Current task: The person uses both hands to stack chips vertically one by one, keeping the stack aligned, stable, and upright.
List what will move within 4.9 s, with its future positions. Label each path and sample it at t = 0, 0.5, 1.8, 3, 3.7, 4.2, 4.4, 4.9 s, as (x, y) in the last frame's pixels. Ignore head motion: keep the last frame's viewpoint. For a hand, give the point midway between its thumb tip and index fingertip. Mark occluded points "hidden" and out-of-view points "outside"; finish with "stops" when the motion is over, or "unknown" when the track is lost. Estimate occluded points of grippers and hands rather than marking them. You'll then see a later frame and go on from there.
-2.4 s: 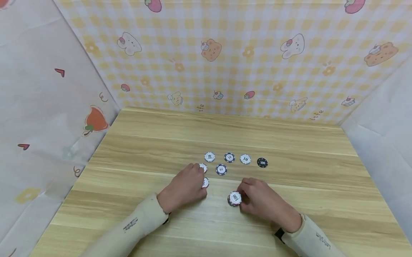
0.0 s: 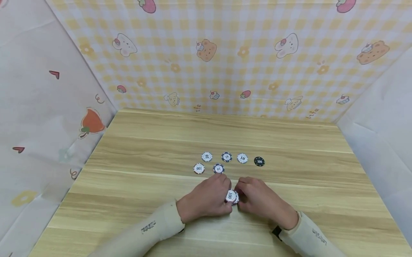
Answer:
white 100 poker chip: (199, 168) (199, 168) (199, 168) (199, 169) (200, 170) (201, 171) (203, 172) (209, 176)
left hand: (226, 198) (228, 199) (213, 191) (196, 170) (195, 173) (197, 174) (199, 175) (206, 179)

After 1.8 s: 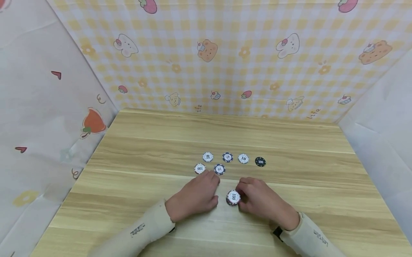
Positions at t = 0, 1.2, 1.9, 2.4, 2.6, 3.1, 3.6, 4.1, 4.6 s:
white 100 poker chip: (200, 168) (200, 169) (201, 170) (202, 171) (204, 172) (210, 176) (215, 182) (219, 186) (223, 189)
left hand: (214, 191) (197, 171) (196, 173) (198, 174) (200, 175) (207, 179) (211, 184) (216, 187) (219, 191)

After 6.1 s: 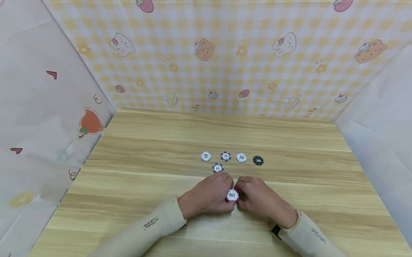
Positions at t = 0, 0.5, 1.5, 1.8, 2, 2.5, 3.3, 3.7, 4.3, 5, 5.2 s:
black 100 poker chip: (258, 161) (258, 161) (258, 161) (258, 161) (257, 161) (258, 160) (256, 164) (253, 167) (251, 171) (248, 174) (247, 175)
left hand: (230, 197) (226, 198) (222, 198) stops
right hand: (235, 199) (235, 199) (251, 174) (256, 167) (257, 164) (257, 163) (255, 166) (252, 169) (249, 172) (246, 176) (245, 176)

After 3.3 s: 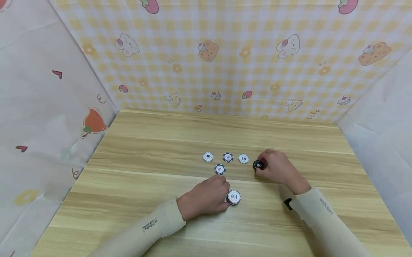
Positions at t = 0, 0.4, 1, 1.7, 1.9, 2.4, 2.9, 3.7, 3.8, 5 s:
black 100 poker chip: (259, 165) (256, 168) (253, 172) (251, 175) (250, 176) (247, 178) (242, 184) (236, 193) stops
right hand: (257, 167) (254, 170) (252, 173) (248, 177) (247, 177) (244, 180) (239, 186) (233, 195) stops

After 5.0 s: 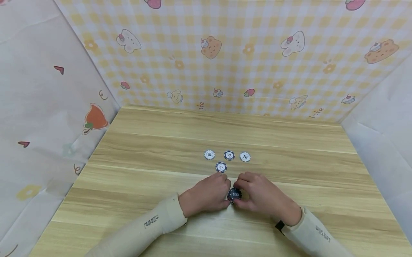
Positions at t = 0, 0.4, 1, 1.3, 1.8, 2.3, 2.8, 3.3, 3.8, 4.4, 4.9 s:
dark blue and white 10 poker chip: (221, 167) (221, 167) (221, 167) (221, 167) (223, 168) (223, 167) (223, 168) (222, 169) (222, 172) (223, 174) (224, 176)
left hand: (225, 197) (223, 196) (218, 173) (217, 168) (217, 168) (217, 169) (217, 171) (216, 171) (216, 174) (218, 177) (220, 179)

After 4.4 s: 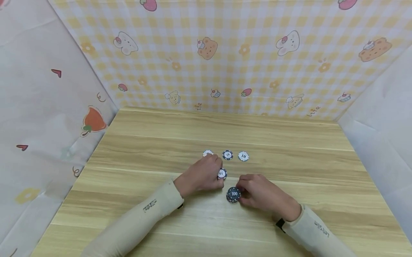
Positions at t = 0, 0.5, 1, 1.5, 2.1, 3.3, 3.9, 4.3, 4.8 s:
dark blue and white 10 poker chip: (221, 173) (222, 175) (224, 177) (225, 179) (227, 181) (233, 192) stops
left hand: (216, 177) (218, 178) (219, 179) (220, 181) (223, 183) (230, 194) (230, 195) (230, 195) (226, 196)

